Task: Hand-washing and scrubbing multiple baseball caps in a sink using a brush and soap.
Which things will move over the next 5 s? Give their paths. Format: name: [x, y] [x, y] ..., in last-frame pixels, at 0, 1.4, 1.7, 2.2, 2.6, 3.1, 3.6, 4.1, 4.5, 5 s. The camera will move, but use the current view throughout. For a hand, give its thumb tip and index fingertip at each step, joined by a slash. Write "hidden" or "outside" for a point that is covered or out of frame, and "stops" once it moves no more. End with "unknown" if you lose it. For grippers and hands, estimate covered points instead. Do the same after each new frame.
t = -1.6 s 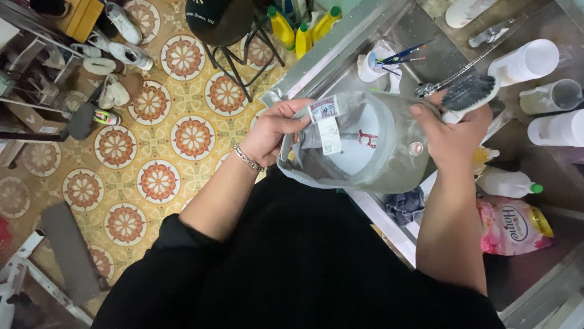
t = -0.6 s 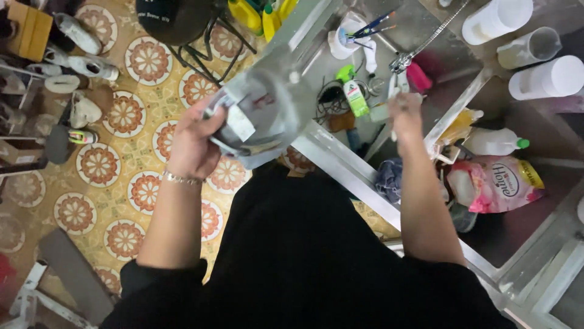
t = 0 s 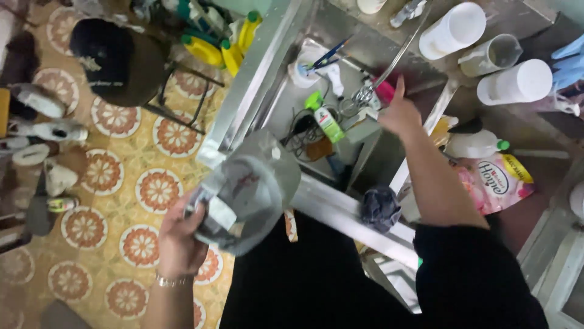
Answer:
grey baseball cap with red B: [246, 194] [296, 190] [309, 201] [308, 218] [317, 225] [317, 226] [322, 225] [330, 241] [305, 258] [273, 235]
white scrub brush with black bristles: [374, 113] [323, 155] [311, 173] [308, 190] [326, 184] [308, 210] [327, 195] [348, 182] [297, 233] [366, 125]
left hand: [201, 205]/[206, 187] [270, 185]/[271, 167] [290, 175]/[295, 155] [301, 197]/[311, 162] [294, 240]/[317, 174] [293, 247]/[322, 177] [288, 246]/[307, 171] [286, 275]/[306, 185] [282, 294]/[306, 185] [214, 279]/[241, 227]
right hand: [381, 117]/[400, 77] [325, 159]/[326, 143] [308, 174]/[317, 167] [308, 189]/[319, 182] [323, 182]/[333, 179] [317, 202]/[326, 198] [322, 202]/[332, 200] [332, 192]/[343, 189] [311, 218]/[312, 216] [349, 152]/[350, 133]

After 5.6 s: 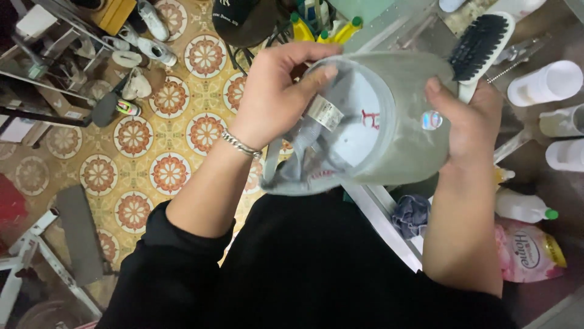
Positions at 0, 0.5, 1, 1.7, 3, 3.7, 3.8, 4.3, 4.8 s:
grey baseball cap with red B: [360, 123] [359, 120] [361, 57] [328, 56] [324, 83] [362, 117] [368, 118] [388, 118] [389, 121]
white scrub brush with black bristles: [477, 53] [478, 53] [448, 102] [355, 118] [370, 112] [433, 153] [454, 146] [482, 114] [432, 150]
flexible chrome faucet hose: [506, 69] [506, 69] [506, 69] [506, 69] [506, 69] [506, 69] [506, 69] [517, 56] [486, 79]
left hand: [337, 69]/[341, 54] [333, 56]/[325, 46] [352, 109]/[355, 96] [337, 119]/[333, 109] [317, 132]/[320, 122] [355, 138]/[348, 131] [363, 140]/[355, 133] [386, 139]/[382, 134] [395, 139]/[378, 138]
right hand: [428, 84]/[430, 70] [439, 79]/[433, 72] [413, 96]/[418, 107] [355, 121]/[365, 116] [363, 120]/[369, 113] [427, 145]/[421, 160] [436, 134]/[435, 146] [455, 109]/[463, 120] [405, 149]/[414, 152]

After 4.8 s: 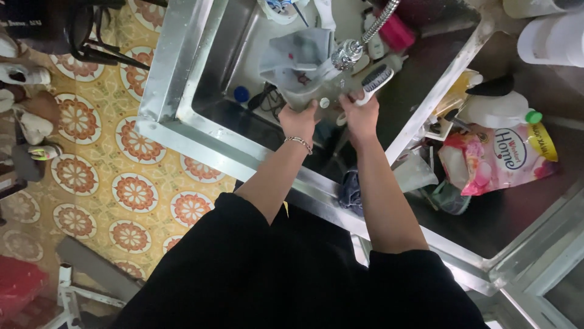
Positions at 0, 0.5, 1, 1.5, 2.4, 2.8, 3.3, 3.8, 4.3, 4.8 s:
grey baseball cap with red B: [304, 69] [320, 59] [338, 75] [323, 60] [322, 67] [293, 100] [267, 87] [290, 77] [304, 75] [317, 60]
white scrub brush with black bristles: [372, 84] [396, 89] [362, 104] [368, 81] [367, 90] [341, 96] [348, 98] [354, 119] [344, 141] [344, 162]
left hand: [316, 98]/[300, 98] [314, 78]/[299, 87] [325, 84]/[325, 85] [295, 70]/[301, 72] [298, 80]/[297, 76] [264, 112]/[275, 101] [219, 100]/[238, 88] [172, 84]/[261, 52] [274, 121]/[281, 106] [274, 118]/[283, 105]
right hand: [339, 96]/[352, 95] [357, 85]/[374, 97] [329, 109]/[338, 104] [349, 79]/[353, 87] [345, 94]/[351, 97] [332, 99]/[331, 111] [355, 98]/[345, 104] [342, 137]/[364, 111] [328, 150]/[341, 146] [322, 166]/[332, 161]

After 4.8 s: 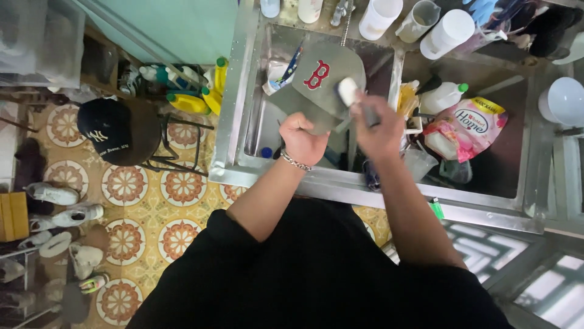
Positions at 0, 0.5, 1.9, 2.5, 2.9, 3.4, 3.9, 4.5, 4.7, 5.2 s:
grey baseball cap with red B: [319, 84] [316, 78] [305, 133] [329, 110] [339, 116] [330, 104] [327, 131] stops
white scrub brush with black bristles: [356, 100] [331, 120] hidden hidden hidden hidden hidden hidden hidden hidden
left hand: [305, 128]/[308, 118] [298, 128]/[299, 118] [319, 151]/[297, 151] [329, 131]/[319, 136] [341, 126]/[327, 134] [320, 110]/[305, 114] [316, 120]/[306, 133] [326, 114]/[320, 112] [322, 113]/[312, 118] [322, 113]/[315, 106]
right hand: [346, 109]/[350, 103] [333, 122]/[339, 115] [335, 98]/[343, 86] [355, 76]/[348, 81] [352, 116]/[348, 122] [347, 109]/[344, 114] [347, 133]/[340, 139] [350, 155]/[344, 135] [351, 157]/[344, 139] [341, 136]/[344, 135]

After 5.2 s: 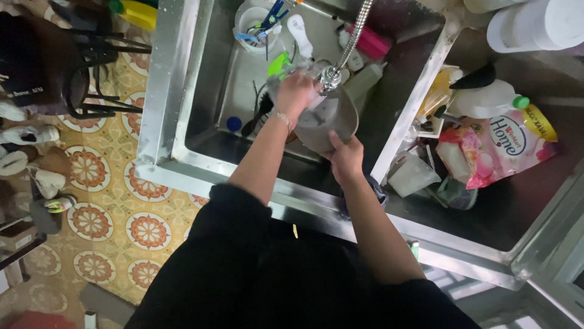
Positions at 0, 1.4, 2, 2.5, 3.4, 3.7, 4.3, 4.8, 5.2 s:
grey baseball cap with red B: [321, 114] [359, 126] [453, 232] [355, 274] hidden hidden hidden hidden hidden
black NY baseball cap: [18, 62] [18, 62] [18, 62] [18, 62] [18, 62] outside outside [154, 100] [175, 75]
spray bottle with green trigger: [278, 66] [278, 66] [278, 66] [278, 66] [278, 66] [278, 66] [278, 66] [284, 82] [272, 107]
left hand: [315, 89]/[307, 75] [192, 228]/[190, 219] [143, 260]/[144, 252] [176, 268]/[182, 256] [83, 156]/[87, 160] [57, 104]/[60, 113] outside [142, 180]/[147, 160] [203, 142]/[189, 120]
right hand: [332, 130]/[339, 124] [385, 159]/[386, 136] [420, 254]/[437, 252] [348, 285]/[354, 286] [288, 142]/[296, 135] [308, 162]/[312, 155] [306, 156]/[312, 151] [274, 94]/[295, 71] [271, 112]/[279, 92]

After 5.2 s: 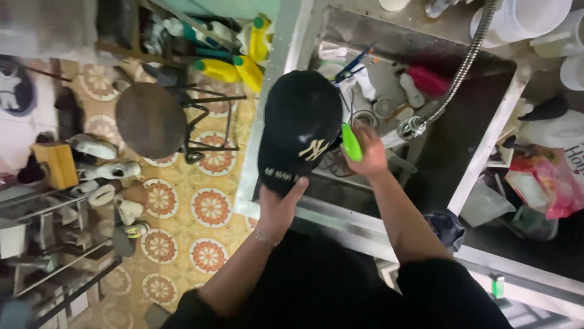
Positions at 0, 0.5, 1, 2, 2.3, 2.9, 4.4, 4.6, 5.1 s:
black NY baseball cap: [299, 130] [315, 135] [322, 183] [335, 201] [334, 152] [340, 220] [283, 156] [284, 153] [288, 149]
spray bottle with green trigger: [352, 143] [373, 209] [373, 245] [383, 270] [392, 281] [394, 262] [362, 112] stops
left hand: [302, 180]/[285, 160] [301, 162]/[322, 152] [301, 188]/[323, 185] [313, 200]/[331, 195] [306, 173]/[318, 164] [328, 199]/[314, 191] [248, 184]/[256, 166] [246, 186]/[255, 169] [251, 186]/[262, 173]
right hand: [343, 146]/[351, 127] [352, 196]/[367, 176] [359, 215]/[376, 207] [361, 239]/[380, 227] [363, 246]/[387, 234] [370, 236]/[393, 232] [428, 55]/[429, 55] outside/[462, 8] [448, 90]/[446, 94]

